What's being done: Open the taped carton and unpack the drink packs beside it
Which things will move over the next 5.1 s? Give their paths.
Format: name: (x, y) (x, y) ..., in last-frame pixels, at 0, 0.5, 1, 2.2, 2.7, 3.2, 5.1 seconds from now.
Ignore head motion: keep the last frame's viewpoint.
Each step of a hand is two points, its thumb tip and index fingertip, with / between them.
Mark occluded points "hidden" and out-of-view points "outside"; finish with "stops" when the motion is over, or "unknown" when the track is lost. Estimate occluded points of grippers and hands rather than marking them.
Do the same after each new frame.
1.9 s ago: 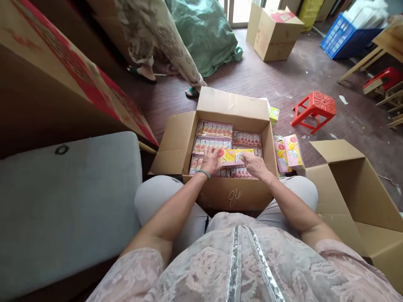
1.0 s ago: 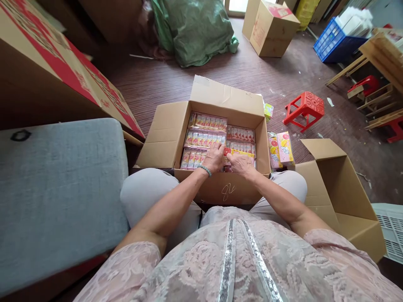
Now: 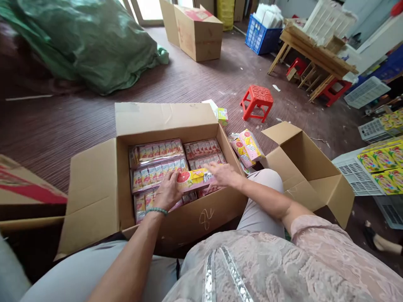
yellow and pink drink pack: (195, 178) (214, 144) (240, 129) (231, 126) stops
yellow and pink drink pack: (149, 204) (149, 204) (149, 204) (170, 196) (173, 186) (210, 184) (215, 190)
small utility knife: (208, 167) hidden hidden hidden (204, 163) (237, 168) (242, 174)
left hand: (181, 190)/(181, 174) (198, 190)/(188, 173) (172, 186)/(155, 188) (133, 171)/(122, 170) (165, 194)/(150, 165) (191, 199)/(190, 183) (197, 205)/(192, 191)
right hand: (210, 186)/(207, 170) (220, 148)/(230, 143) (239, 128)/(249, 131) (182, 177)/(188, 180) (192, 173)/(199, 163) (231, 171)/(232, 162) (235, 182)/(228, 177)

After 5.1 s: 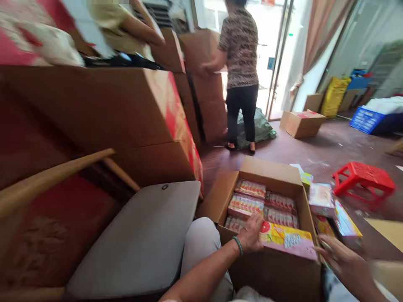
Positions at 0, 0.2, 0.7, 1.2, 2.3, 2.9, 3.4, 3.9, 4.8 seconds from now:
yellow and pink drink pack: (288, 240) (280, 237) (344, 220) (346, 212) hidden hidden hidden hidden hidden
yellow and pink drink pack: (246, 205) (246, 205) (246, 205) (246, 205) (246, 205) (245, 213) (260, 209) (278, 205) (282, 235)
left hand: (265, 245)/(266, 227) (261, 242)/(265, 225) (275, 261)/(271, 240) (274, 261)/(264, 247) (284, 264)/(272, 250) (283, 263)/(275, 248) (283, 262)/(275, 248) (274, 226)/(265, 218) (274, 246)/(270, 220)
right hand: (312, 250)/(305, 238) (288, 252)/(280, 223) (348, 229)/(373, 233) (341, 222)/(363, 222) (267, 196)/(270, 199) (255, 211)/(264, 215) unknown

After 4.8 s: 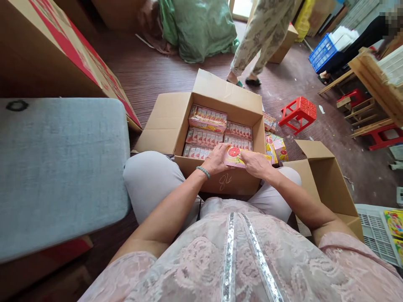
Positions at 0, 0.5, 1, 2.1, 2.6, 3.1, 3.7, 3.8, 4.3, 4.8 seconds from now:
yellow and pink drink pack: (242, 158) (244, 157) (244, 159) (248, 158) (244, 151) (276, 129) stops
yellow and pink drink pack: (208, 118) (208, 118) (208, 118) (208, 118) (208, 118) (208, 118) (209, 119) (209, 120) (209, 128) (226, 130)
small utility knife: hidden (249, 154) hidden (294, 159) hidden hidden (263, 141) (262, 140) (256, 137) (271, 124)
left hand: (235, 166)/(233, 147) (228, 163)/(232, 148) (229, 164)/(234, 149) (228, 162)/(233, 148) (230, 159)/(229, 139) (223, 134)/(217, 126) (208, 127)/(206, 112) (209, 127)/(205, 111) (204, 129)/(202, 123) (216, 135)/(212, 129)
right hand: (242, 158)/(241, 159) (254, 162)/(252, 163) (244, 161)/(243, 163) (288, 160)/(289, 164) (266, 156)/(265, 145) unknown

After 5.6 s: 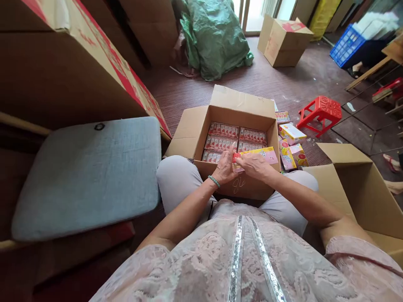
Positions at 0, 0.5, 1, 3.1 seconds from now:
yellow and pink drink pack: (256, 158) (254, 157) (259, 159) (289, 137)
small utility knife: (238, 159) (258, 158) hidden hidden
left hand: (243, 168)/(234, 142) (239, 169)/(238, 145) (237, 171)/(242, 149) (223, 153)/(216, 150)
right hand: (244, 162)/(241, 163) (265, 158)/(262, 159) unknown

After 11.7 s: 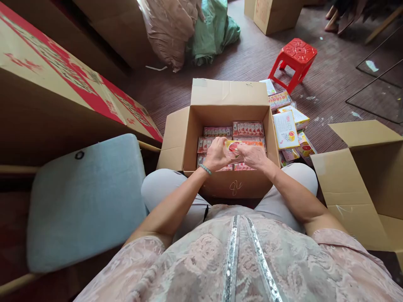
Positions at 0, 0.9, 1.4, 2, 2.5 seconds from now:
orange grapefruit drink pack: (241, 149) (226, 165) (232, 162) (235, 163) (224, 157)
small utility knife: hidden (283, 161) (236, 160) (248, 157) (261, 150)
left hand: (235, 156)/(228, 143) (215, 172)/(213, 161) (221, 168)/(219, 155) (216, 172)/(223, 158) (210, 167)/(209, 155)
right hand: (241, 154)/(239, 153) (285, 160)/(283, 161) (238, 162)/(239, 161) (253, 158)/(251, 158) (269, 151)/(268, 152)

